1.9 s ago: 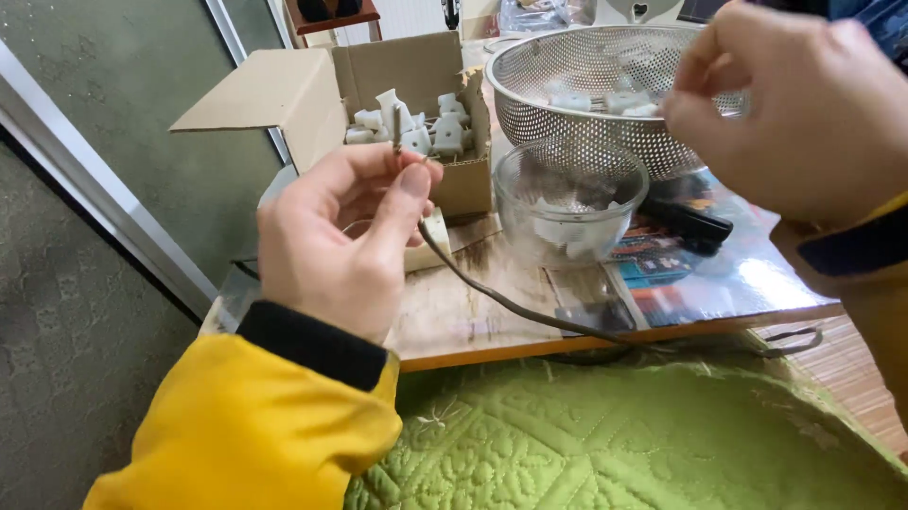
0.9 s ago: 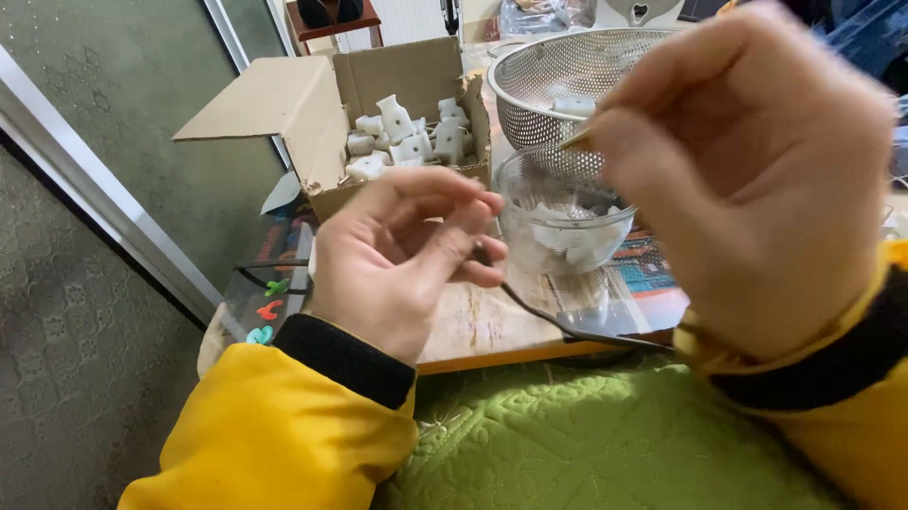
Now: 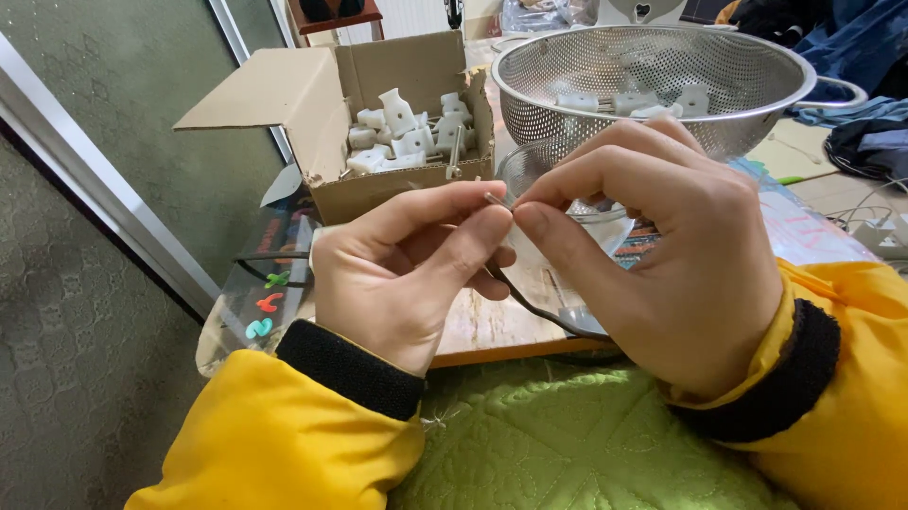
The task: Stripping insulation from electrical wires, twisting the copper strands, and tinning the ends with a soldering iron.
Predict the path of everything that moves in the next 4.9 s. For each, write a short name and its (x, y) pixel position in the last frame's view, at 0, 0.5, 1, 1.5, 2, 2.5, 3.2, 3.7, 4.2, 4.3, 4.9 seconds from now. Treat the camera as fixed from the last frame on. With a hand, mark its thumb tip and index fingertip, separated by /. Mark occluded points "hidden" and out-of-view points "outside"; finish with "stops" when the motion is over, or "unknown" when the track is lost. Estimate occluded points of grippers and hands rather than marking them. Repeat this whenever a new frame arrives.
dark two-core electrical cable: (546, 316) (547, 323) (548, 322) (548, 321) (549, 321) (549, 322) (593, 277) (612, 278) (604, 298) (604, 303) (563, 325)
small metal plug pin: (498, 203) (496, 201) (494, 202) (497, 203) (496, 204) (496, 204) (531, 135) (490, 115) (549, 169) (548, 175) (516, 203)
left hand: (503, 219)/(499, 192) (507, 227)/(505, 203) (503, 224)/(505, 202) (505, 224)/(506, 202) (505, 225)/(506, 203) (505, 225)/(506, 203) (529, 150)/(540, 122) (503, 134)/(509, 117) (559, 192)/(556, 166) (556, 197)/(556, 176) (517, 219)/(533, 205)
right hand: (519, 204)/(536, 217) (523, 211)/(537, 219) (534, 204)/(529, 213) (531, 211)/(532, 212) (528, 206)/(545, 220) (533, 213)/(530, 213) (547, 175)/(580, 170) (546, 176)/(545, 169) (579, 171)/(567, 156) (575, 172)/(556, 117) (553, 190)/(572, 190)

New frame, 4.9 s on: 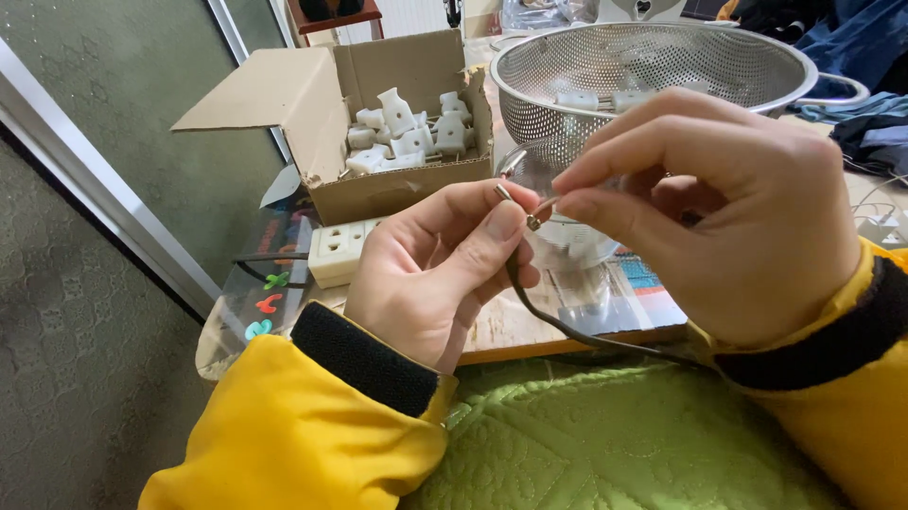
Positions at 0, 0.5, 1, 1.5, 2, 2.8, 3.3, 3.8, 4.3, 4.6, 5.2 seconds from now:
dark two-core electrical cable: (560, 324) (554, 330) (554, 330) (553, 329) (549, 325) (554, 329) (557, 313) (574, 301) (606, 295) (647, 281) (570, 204)
small metal plug pin: (514, 203) (528, 211) (512, 204) (514, 203) (507, 200) (516, 207) (500, 186) (516, 188) (515, 182) (528, 198) (443, 169)
left hand: (514, 218)/(531, 204) (533, 223)/(544, 215) (515, 216)/(530, 206) (515, 216)/(527, 205) (508, 211)/(521, 200) (518, 218)/(530, 206) (502, 201)/(515, 189) (518, 197)/(531, 181) (511, 202)/(522, 173) (523, 218)/(543, 195) (445, 180)/(463, 184)
right hand: (551, 189)/(569, 189) (583, 171)/(605, 208) (564, 182)/(571, 192) (593, 175)/(591, 211) (568, 189)/(565, 181) (591, 176)/(597, 207) (612, 146)/(631, 179) (547, 217)/(549, 227) (563, 201)/(559, 209) (607, 156)/(611, 188) (563, 200)/(578, 193)

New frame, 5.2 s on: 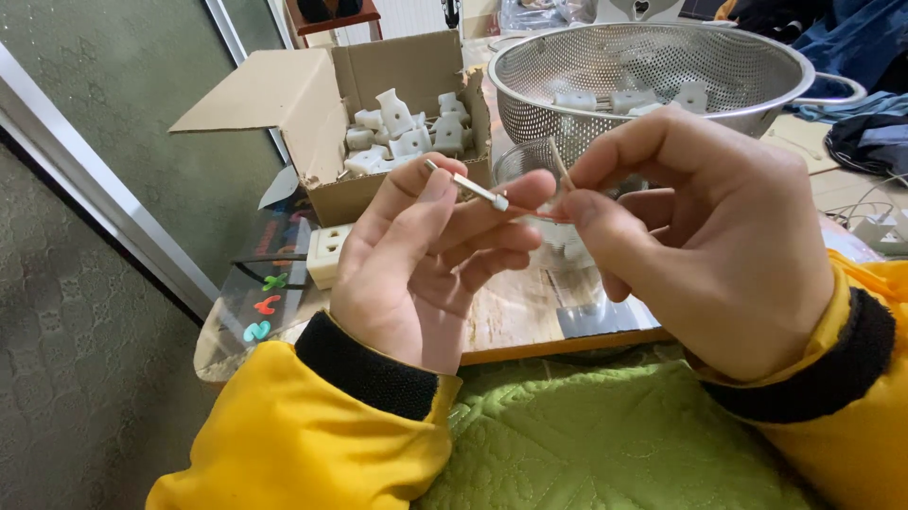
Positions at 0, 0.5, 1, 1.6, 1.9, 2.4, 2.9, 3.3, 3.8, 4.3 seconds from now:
dark two-core electrical cable: (567, 205) (553, 240) (542, 262) (548, 249) (542, 243) (538, 244) (545, 241) (542, 243) (540, 243) (532, 229)
small metal plug pin: (440, 171) (456, 174) (449, 172) (475, 181) (483, 190) (481, 189) (489, 193) (493, 194) (488, 194) (484, 185)
left hand: (443, 182)/(461, 185) (457, 188)/(469, 178) (443, 180)/(434, 145) (477, 195)/(467, 146) (493, 203)/(475, 155) (485, 196)/(469, 165) (479, 191)/(473, 172) (485, 193)/(478, 171) (498, 202)/(487, 173) (501, 206)/(492, 183)
right hand: (561, 201)/(575, 194) (563, 229)/(564, 215) (551, 249)/(552, 236) (564, 240)/(557, 229) (554, 232)/(553, 226) (549, 230)/(557, 231) (553, 221)/(563, 228) (548, 230)/(561, 228) (547, 228)/(560, 235) (537, 232)/(550, 235)

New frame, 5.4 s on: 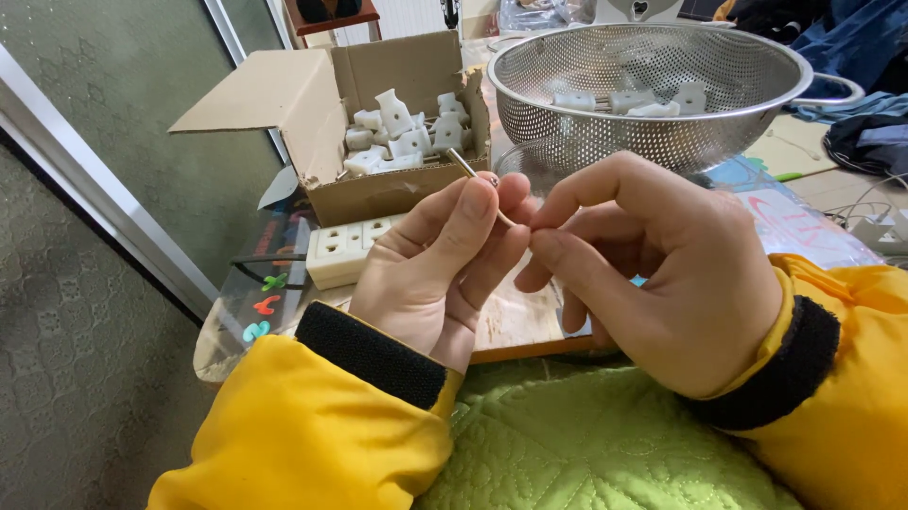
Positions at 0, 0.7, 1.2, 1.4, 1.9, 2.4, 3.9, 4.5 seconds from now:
dark two-core electrical cable: (522, 232) (568, 297) (574, 308) stops
small metal plug pin: (467, 167) (440, 159) (457, 175) (467, 176) (489, 188) stops
black-handled screwdriver: hidden (666, 210) (765, 203) (816, 116) (674, 165) (641, 179) (646, 190) (656, 184)
left hand: (474, 198)/(491, 182) (444, 183)/(469, 183) (460, 200)/(478, 195) (469, 202)/(487, 197) (496, 209)/(508, 213) stops
right hand: (542, 241)/(549, 231) (692, 201)/(710, 200) (824, 167)/(808, 195) (904, 66)/(860, 89) (717, 109)/(730, 135) (661, 167)/(676, 153) (677, 152)/(682, 173) (706, 123)/(708, 156)

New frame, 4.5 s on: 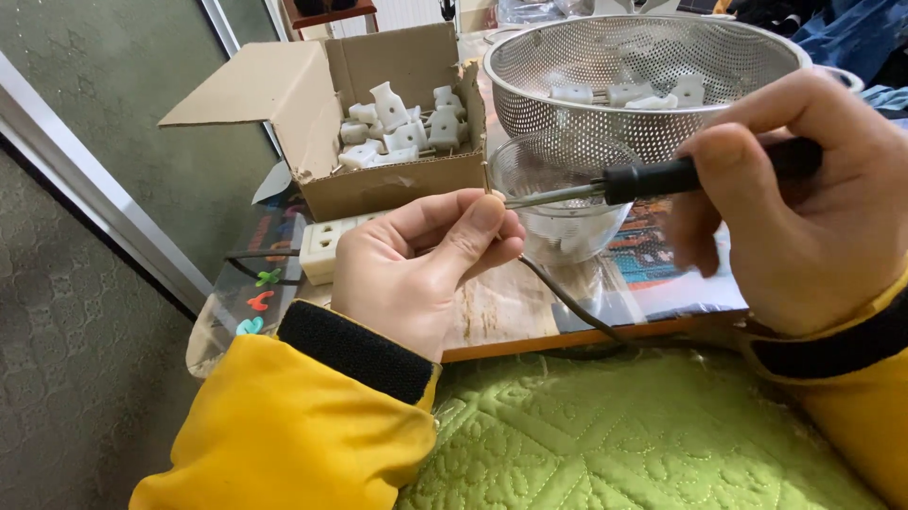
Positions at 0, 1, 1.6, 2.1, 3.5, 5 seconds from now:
dark two-core electrical cable: (576, 307) (565, 322) (567, 320) (546, 299) (557, 287) (551, 298)
small metal plug pin: (488, 181) (456, 202) (461, 198) (458, 195) (508, 271) (513, 278)
black-handled screwdriver: (655, 178) (631, 195) (625, 244) (576, 349) (570, 327) (567, 330)
left hand: (494, 204)/(504, 205) (463, 229)/(464, 220) (466, 228)/(472, 218) (462, 224)/(462, 208) (541, 283)/(512, 265) (530, 290)/(527, 279)
right hand: (706, 116)/(708, 149) (659, 188)/(659, 173) (645, 273)/(611, 238) (593, 357)/(561, 338) (590, 340)/(557, 314) (579, 343)/(547, 322)

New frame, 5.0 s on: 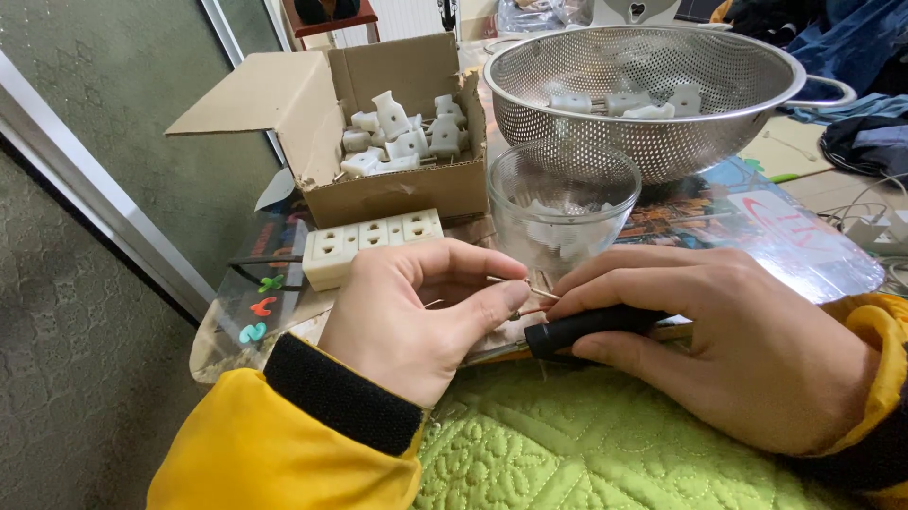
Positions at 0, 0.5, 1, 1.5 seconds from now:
dark two-core electrical cable: (548, 300) (546, 310) (677, 360) (642, 339)
small metal plug pin: (511, 280) (517, 296) stops
black-handled screwdriver: (563, 331) (561, 339) (599, 312) (665, 252)
left hand: (527, 293)/(524, 282) (537, 311)/(527, 292) (537, 313)/(532, 300) (541, 311)/(531, 299)
right hand: (576, 344)/(544, 323) (573, 350)/(537, 326) (625, 313)/(584, 296) (695, 247)/(682, 228)

